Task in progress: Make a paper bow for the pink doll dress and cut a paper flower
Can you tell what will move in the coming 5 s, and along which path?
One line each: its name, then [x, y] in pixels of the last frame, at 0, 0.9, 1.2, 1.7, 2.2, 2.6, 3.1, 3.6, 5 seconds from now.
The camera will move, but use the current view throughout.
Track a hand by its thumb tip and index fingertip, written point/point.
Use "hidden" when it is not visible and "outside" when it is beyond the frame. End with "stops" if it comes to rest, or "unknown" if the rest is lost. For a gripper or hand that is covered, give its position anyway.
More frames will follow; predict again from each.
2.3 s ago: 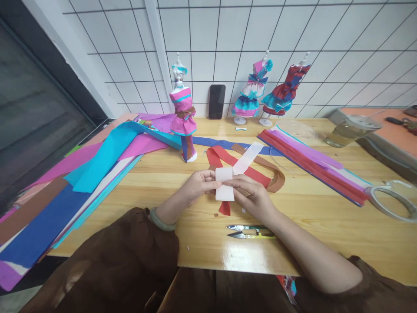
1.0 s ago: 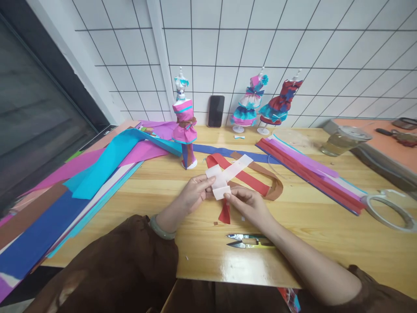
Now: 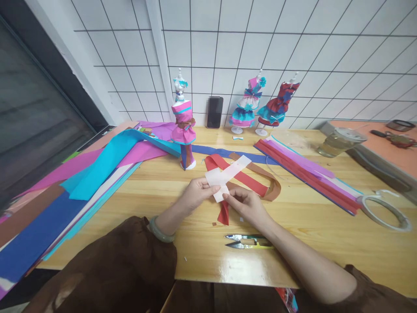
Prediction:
folded pale pink paper: [220, 182] [218, 182] [218, 182] [220, 184] [223, 186] [224, 186] [226, 186] [227, 187] [224, 183]
right hand: [224, 196]/[225, 203] [225, 194]/[226, 186] [225, 194]/[227, 184] [226, 192]/[224, 187] [228, 190]/[228, 191] [227, 191]/[229, 191] [229, 191]/[230, 192] [230, 192]/[228, 191] [228, 192]/[225, 193]

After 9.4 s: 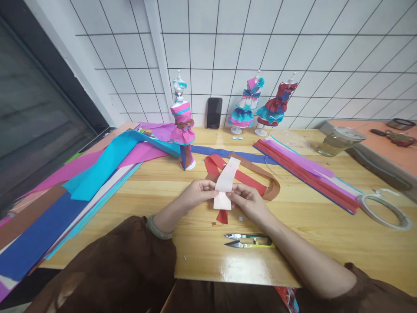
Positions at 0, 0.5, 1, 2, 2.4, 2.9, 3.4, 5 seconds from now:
folded pale pink paper: [223, 190] [224, 189] [223, 186] [221, 190] [221, 190] [225, 187] [226, 188] [211, 177]
thread snips: [249, 241] [249, 241] [249, 241] [249, 241] [249, 241] [249, 241] [249, 241] [233, 253]
left hand: [221, 195]/[221, 192] [220, 195]/[222, 192] [216, 192]/[221, 188] [222, 194]/[221, 195] [219, 189]/[218, 194] [222, 193]/[221, 196] [225, 193]/[224, 194] [210, 178]/[212, 181]
right hand: [226, 192]/[225, 194] [227, 192]/[224, 194] [228, 194]/[224, 193] [225, 194]/[222, 194] [223, 194]/[222, 195] [228, 188]/[225, 190] [228, 187]/[226, 188] [241, 262]/[236, 260]

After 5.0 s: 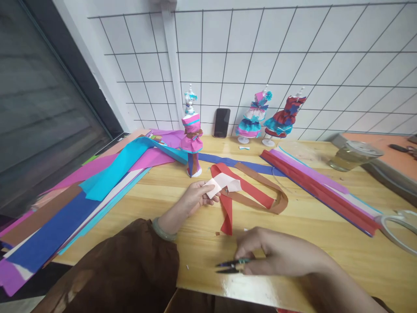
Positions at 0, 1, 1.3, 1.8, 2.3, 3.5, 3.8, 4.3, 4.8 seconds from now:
folded pale pink paper: [218, 185] [221, 191] [222, 193] [223, 192] [223, 193] [223, 195] [224, 196] [224, 197] [221, 194]
thread snips: [237, 265] [234, 199] [234, 199] [234, 199] [235, 198] [235, 199] [235, 199] [235, 199] [239, 191]
pale pink paper strip offcut: hidden [232, 184] [233, 185] [234, 184] [234, 184] [236, 187] [236, 187] [236, 187] [251, 190]
left hand: [216, 186]/[218, 189] [222, 190]/[224, 192] [224, 193]/[227, 194] [224, 193]/[225, 195] [224, 192]/[227, 194] [226, 195]/[228, 197] [226, 196]/[228, 197] [227, 197]/[229, 197] [223, 192]/[227, 195]
right hand: [245, 276]/[240, 273] [236, 196]/[240, 214] [235, 196]/[240, 213] [235, 196]/[242, 213] [236, 196]/[242, 213] [234, 196]/[237, 212] [234, 196]/[236, 211] [235, 196]/[232, 203] [237, 194]/[231, 196]

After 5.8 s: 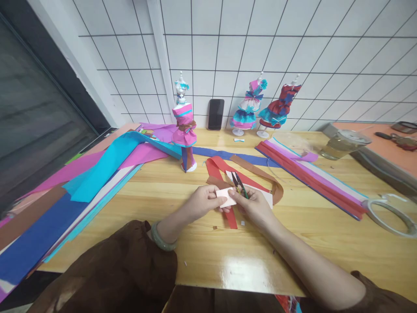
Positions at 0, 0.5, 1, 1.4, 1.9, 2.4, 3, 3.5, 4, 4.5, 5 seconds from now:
folded pale pink paper: [226, 197] [224, 195] [223, 197] [223, 195] [220, 196] [221, 197] [223, 197] [223, 197] [224, 195] [224, 191] [225, 189]
left hand: [231, 200]/[225, 199] [229, 198]/[224, 197] [225, 192]/[223, 197] [225, 191]/[222, 195] [226, 197]/[222, 197] [226, 198]/[224, 197] [228, 199]/[226, 196] [230, 201]/[229, 198] [230, 201]/[231, 195] [228, 197]/[229, 191] [226, 193]/[224, 194]
right hand: [229, 190]/[230, 196] [229, 190]/[229, 193] [227, 194]/[227, 196] [227, 193]/[228, 190] [228, 193]/[230, 188] [231, 195]/[228, 194] [231, 192]/[232, 188] [232, 192]/[233, 187] [230, 192]/[232, 186] stops

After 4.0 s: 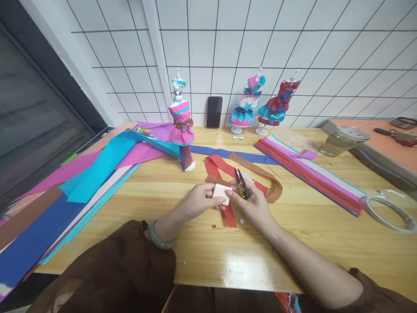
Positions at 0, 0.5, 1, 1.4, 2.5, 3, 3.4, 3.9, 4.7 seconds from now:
folded pale pink paper: [222, 194] [222, 190] [224, 187] [222, 187] [220, 191] [211, 182] [216, 186] stops
thread snips: [241, 184] [240, 185] [238, 185] [237, 187] [244, 182] [230, 195] [227, 194] stops
left hand: [228, 200]/[229, 193] [226, 196]/[227, 190] [224, 192]/[223, 193] [224, 191]/[223, 192] [224, 194]/[227, 193] [216, 184]/[218, 182] [221, 190]/[223, 190] [222, 191]/[223, 193] [221, 191]/[224, 194]
right hand: [228, 191]/[231, 185] [228, 191]/[230, 185] [227, 192]/[228, 182] [227, 193]/[228, 183] [233, 186]/[232, 179] [233, 188]/[222, 199] [230, 190]/[226, 206] stops

